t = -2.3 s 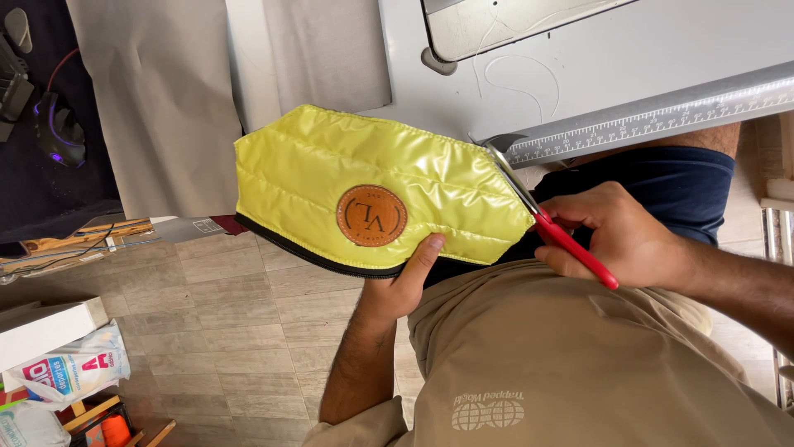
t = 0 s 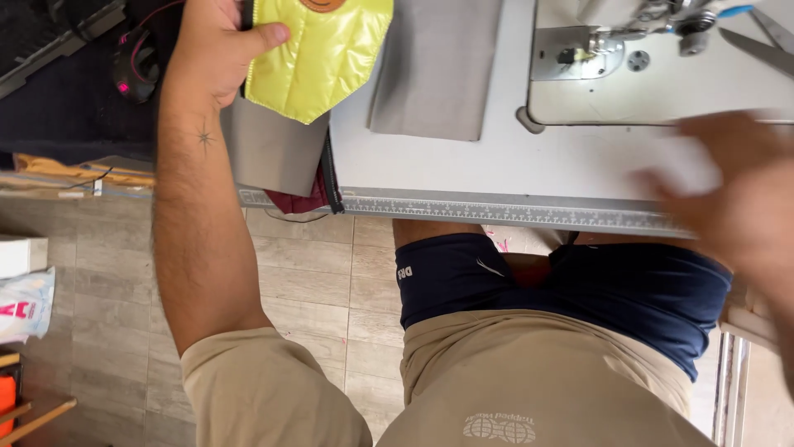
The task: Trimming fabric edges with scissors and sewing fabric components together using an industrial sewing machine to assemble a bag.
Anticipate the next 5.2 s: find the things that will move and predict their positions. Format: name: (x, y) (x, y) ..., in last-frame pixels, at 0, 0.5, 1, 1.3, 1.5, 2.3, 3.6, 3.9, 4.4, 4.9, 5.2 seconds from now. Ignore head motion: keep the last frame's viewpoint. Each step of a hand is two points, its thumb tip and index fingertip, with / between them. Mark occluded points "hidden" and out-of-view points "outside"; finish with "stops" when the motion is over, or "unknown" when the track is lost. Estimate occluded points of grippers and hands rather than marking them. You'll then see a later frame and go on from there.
yellow quilted bag panel with leather patch: (316, 50) (411, 39) (525, 217) (555, 220) (519, 197) (423, 78) stops
black fabric strip with gray backing: (434, 68) (434, 68) (428, 65) (444, 111) (409, 139) (426, 292) (461, 232) (460, 233) (464, 229) (453, 227) (393, 149)
large silver-gray lined fabric panel: (275, 147) (275, 147) (275, 147) (275, 147) (275, 147) (275, 147) (244, 135) (267, 140) (284, 130) (308, 126) (216, 146)
left hand: (288, 34)/outside (382, 3)/outside (441, 205)/(444, 122) (423, 214)/(437, 202) (420, 242)/(424, 232) (353, 332)/(377, 319) (257, 207)/(261, 212) (370, 214)/(323, 185) (289, 106)/(275, 63) (265, 60)/(217, 24) (164, 117)/(138, 75)
right hand: (641, 168)/(672, 126) (442, 223)/(438, 169) (558, 218)/(542, 200) (591, 224)/(582, 222) (558, 205)/(550, 199) (441, 231)/(441, 179) (502, 230)/(503, 234) (504, 232)/(503, 237) (507, 236)/(509, 241) (499, 231)/(503, 238) (456, 40)/(464, 42)

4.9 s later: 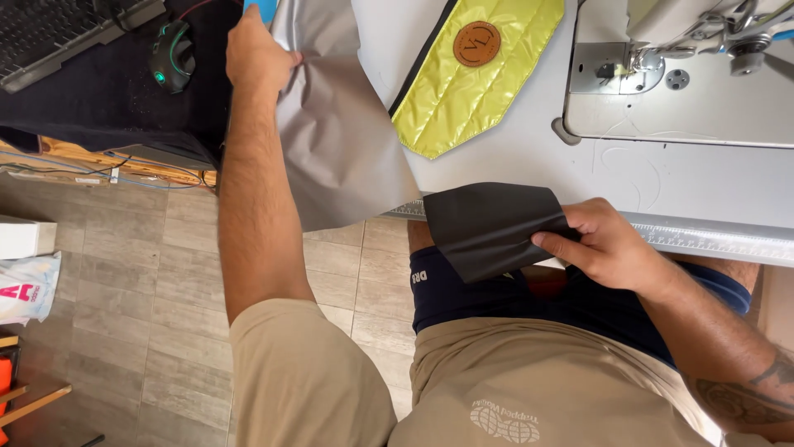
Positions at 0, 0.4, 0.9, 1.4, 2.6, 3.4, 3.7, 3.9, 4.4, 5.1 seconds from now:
black fabric strip with gray backing: (494, 228) (468, 137) (353, 78) (331, 43) stops
large silver-gray lined fabric panel: (337, 124) (254, 135) (238, 279) (331, 269) (491, 199) (512, 208) (516, 202) (514, 205) (509, 192) (496, 192)
left hand: (301, 56)/(259, 18) (204, 106)/(183, 63) (220, 296)/(200, 264) (293, 290)/(293, 258) (479, 61)/(451, 21) (465, 109)/(477, 83) (404, 202)/(382, 174) (452, 164)/(419, 129) (455, 150)/(451, 128) (492, 107)/(510, 53)
right hand: (535, 236)/(538, 243) (504, 46)/(511, 48) outside unknown

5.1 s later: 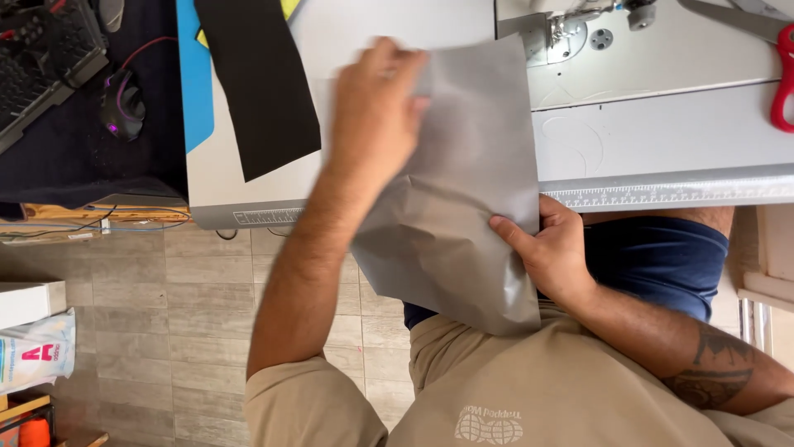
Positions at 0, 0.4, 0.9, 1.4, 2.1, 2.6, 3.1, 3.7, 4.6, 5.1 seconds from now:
large silver-gray lined fabric panel: (447, 186) (433, 183) (437, 168) (427, 166) (422, 155) (428, 150) (422, 152) (431, 147) stops
left hand: (418, 108)/(420, 55) (518, 152)/(508, 82) (515, 139)/(516, 69) (508, 151)/(508, 78) (508, 153)/(510, 94) (527, 103)/(516, 107) (522, 115)/(519, 102) (495, 81)/(515, 63) (494, 107)/(525, 81) (505, 110)/(531, 92)
right hand: (497, 220)/(509, 221) (529, 234)/(518, 247) (521, 238)/(525, 246) (515, 256)/(521, 259) (549, 63)/(596, 44) (561, 78)/(567, 85) (636, 47)/(651, 72) (570, 108)/(570, 105) (526, 177)/(519, 144) (528, 167)/(529, 145)

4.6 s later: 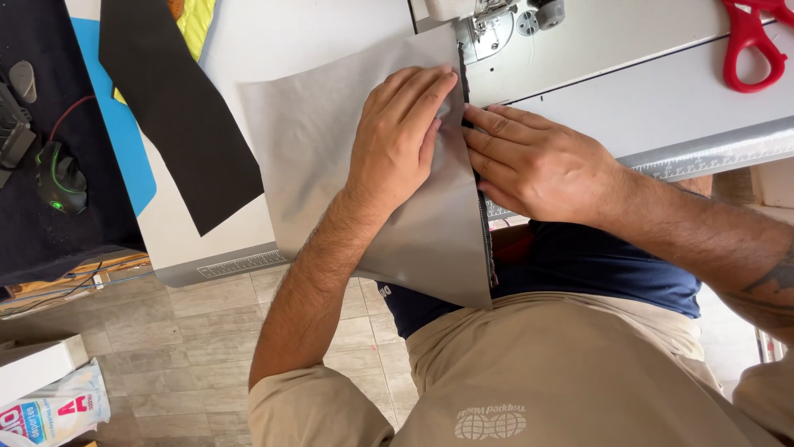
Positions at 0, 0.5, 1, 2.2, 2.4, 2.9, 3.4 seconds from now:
large silver-gray lined fabric panel: (372, 171) (375, 172) (390, 169) (413, 171) (418, 170) (427, 165) (429, 165)
left hand: (429, 112)/(453, 80) (441, 114)/(464, 89) (462, 115)/(484, 90) (470, 53)/(451, 45) (467, 61)/(453, 47) (470, 36)/(459, 41) (468, 25)/(452, 20)
right hand: (477, 182)/(463, 148) (476, 173)/(474, 148) (505, 123)/(492, 94) (502, 98)/(488, 85) (505, 100)/(491, 86) (519, 83)/(492, 66) (525, 74)/(494, 60)

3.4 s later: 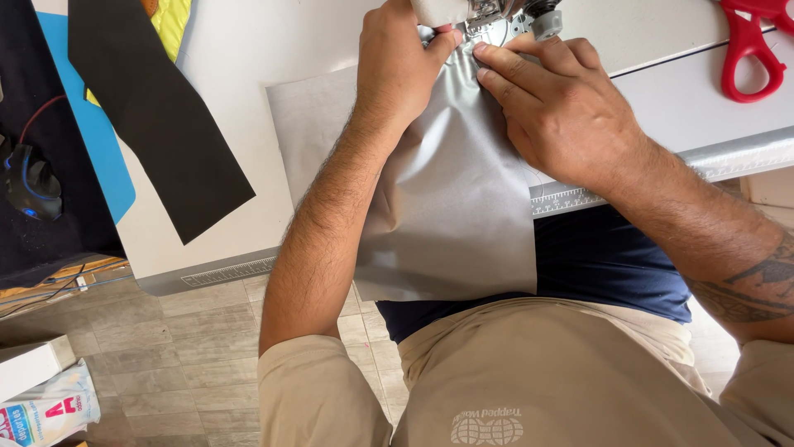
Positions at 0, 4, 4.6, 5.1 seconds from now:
large silver-gray lined fabric panel: (416, 176) (385, 174) stops
left hand: (455, 31)/(438, 27) (463, 125)/(478, 100) (463, 131)/(475, 99) (465, 133)/(477, 100)

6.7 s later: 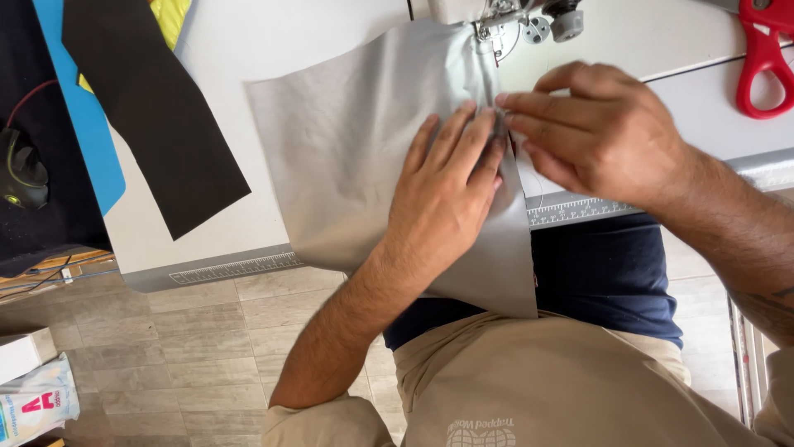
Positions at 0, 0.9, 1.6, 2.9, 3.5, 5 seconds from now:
large silver-gray lined fabric panel: (397, 168) (392, 153) (386, 151) (381, 129) (382, 130) (381, 119)
left hand: (499, 172)/(497, 134) (508, 169)/(493, 121) (532, 203)/(493, 124) (531, 183)/(487, 96) (536, 226)/(492, 141) (539, 226)/(495, 135)
right hand: (518, 134)/(508, 108) (562, 93)/(541, 94) (515, 125)/(499, 98) (520, 112)/(499, 86) (555, 94)/(526, 91) (554, 95)/(526, 92)

